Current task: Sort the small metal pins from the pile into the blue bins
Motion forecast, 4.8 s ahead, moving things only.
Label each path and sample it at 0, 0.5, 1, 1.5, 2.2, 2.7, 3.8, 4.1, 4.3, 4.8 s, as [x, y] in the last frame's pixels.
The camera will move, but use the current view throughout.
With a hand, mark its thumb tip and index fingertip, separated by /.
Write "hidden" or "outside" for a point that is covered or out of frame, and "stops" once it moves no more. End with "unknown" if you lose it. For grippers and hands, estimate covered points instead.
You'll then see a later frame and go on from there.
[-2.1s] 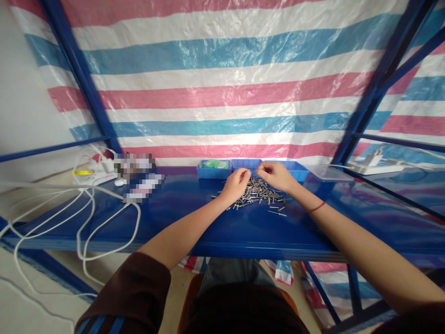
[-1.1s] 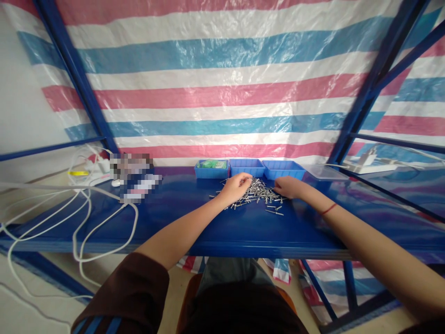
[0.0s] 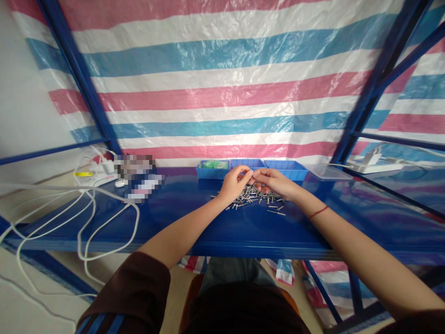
small metal pin: [252, 176] [256, 170] [250, 153] hidden hidden hidden hidden hidden hidden hidden
small metal pin: hidden hidden hidden [273, 189] [246, 171] [248, 171] [263, 166] hidden hidden hidden
left hand: [251, 173]/[251, 174] [250, 173]/[252, 175] [246, 173]/[246, 172] [249, 178]/[251, 178] [246, 172]/[245, 172] [246, 171]/[245, 170] [250, 183]/[251, 183] [251, 184]/[252, 185] [257, 192]/[255, 187] [251, 191]/[255, 187]
right hand: [251, 175]/[252, 182] [255, 174]/[258, 170] [250, 160]/[247, 155] [274, 189]/[277, 192] [245, 172]/[245, 175] [247, 171]/[249, 173] [263, 171]/[262, 171] [268, 197]/[275, 192] [264, 196]/[271, 194] [267, 193]/[268, 189]

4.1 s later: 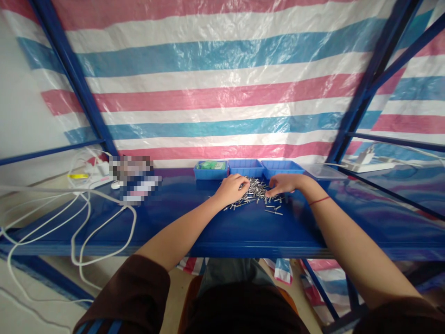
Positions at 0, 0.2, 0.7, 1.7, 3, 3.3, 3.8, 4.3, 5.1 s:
small metal pin: hidden hidden hidden [267, 185] [245, 173] [249, 171] [258, 157] hidden hidden
left hand: [249, 185]/[250, 185] [255, 193]/[253, 187] [249, 191]/[253, 187] [248, 190]/[252, 187] [248, 177]/[247, 177] [247, 175]/[246, 176] [241, 169]/[241, 168] [243, 178]/[245, 174] [246, 181]/[249, 178]
right hand: [266, 197]/[273, 192] [262, 196]/[269, 194] [265, 193]/[265, 189] [272, 190]/[266, 188] [248, 174]/[244, 175] [254, 172]/[250, 173] [259, 157]/[256, 160] [266, 178]/[262, 180] [268, 186]/[263, 188]

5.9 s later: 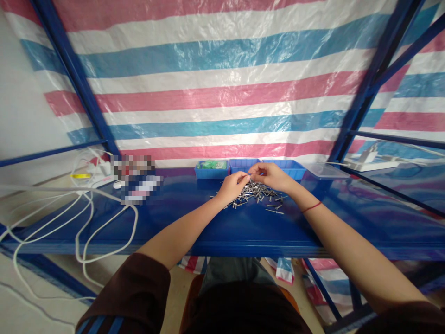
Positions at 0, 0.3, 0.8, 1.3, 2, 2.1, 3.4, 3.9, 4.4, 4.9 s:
small metal pin: [250, 174] [247, 170] [246, 172] [250, 160] hidden hidden hidden hidden hidden hidden
left hand: [249, 178]/[250, 179] [246, 173]/[249, 176] [250, 175]/[252, 174] [243, 171]/[244, 170] [248, 183]/[252, 182] [248, 184]/[252, 182] [251, 185]/[253, 183] [249, 180]/[250, 180] [259, 195]/[258, 189] [257, 196]/[258, 189]
right hand: [250, 177]/[250, 176] [247, 173]/[247, 170] [246, 172]/[247, 172] [250, 161]/[249, 165] unknown

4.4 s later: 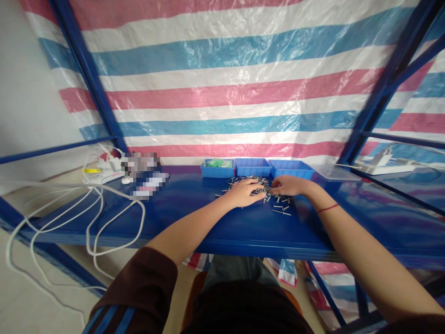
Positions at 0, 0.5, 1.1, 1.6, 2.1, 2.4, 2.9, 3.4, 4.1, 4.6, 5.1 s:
small metal pin: hidden hidden hidden [268, 180] [257, 174] [256, 173] [257, 175] [266, 157] hidden hidden hidden
small metal pin: hidden hidden hidden hidden hidden hidden hidden hidden [262, 182] [260, 175] [258, 172]
right hand: [271, 192]/[274, 192] [271, 191]/[269, 190] [271, 187]/[269, 187] [268, 181]/[269, 184] [257, 172]/[260, 177] [257, 173]/[259, 176] [260, 174]/[258, 176] [265, 157]/[266, 161] [264, 186]/[263, 188] [260, 176]/[260, 174] [256, 172]/[256, 177]

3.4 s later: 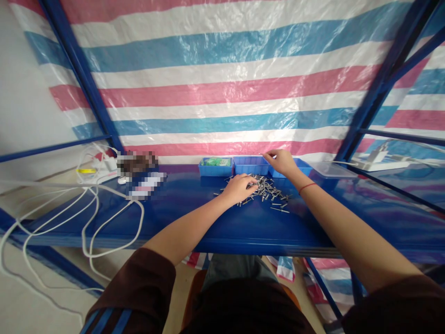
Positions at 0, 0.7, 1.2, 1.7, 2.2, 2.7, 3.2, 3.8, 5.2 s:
small metal pin: hidden [260, 180] [258, 173] [256, 170] [256, 172] [267, 164] [263, 154] hidden hidden
left hand: [258, 187]/[258, 183] [255, 190]/[255, 187] [256, 175]/[255, 172] [255, 170]/[255, 169] [253, 172]/[255, 174] [257, 185]/[258, 183] [257, 190]/[258, 189] stops
right hand: [263, 155]/[264, 159] [262, 184]/[262, 186] [258, 174]/[258, 173] [254, 171]/[254, 175] [257, 173]/[259, 180] [268, 167]/[267, 171] [264, 156]/[263, 156] [265, 186]/[262, 186] [270, 186]/[265, 186]

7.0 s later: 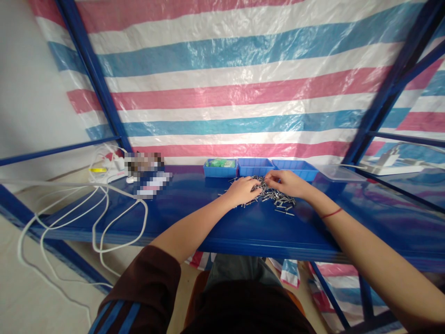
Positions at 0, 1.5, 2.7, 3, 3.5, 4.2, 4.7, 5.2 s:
small metal pin: hidden [266, 191] [263, 178] [263, 177] [260, 179] [268, 159] hidden hidden
left hand: [261, 190]/[261, 186] [259, 188]/[259, 186] [262, 182]/[263, 183] [264, 180]/[264, 186] [266, 184]/[262, 189] [255, 174]/[256, 175] [252, 177]/[254, 173] [256, 179]/[259, 178]
right hand: [266, 182]/[266, 184] [270, 192]/[265, 195] [264, 181]/[263, 179] [264, 176]/[263, 176] [261, 179]/[259, 181] [268, 161]/[265, 163] [276, 174]/[272, 177] [280, 182]/[280, 185]

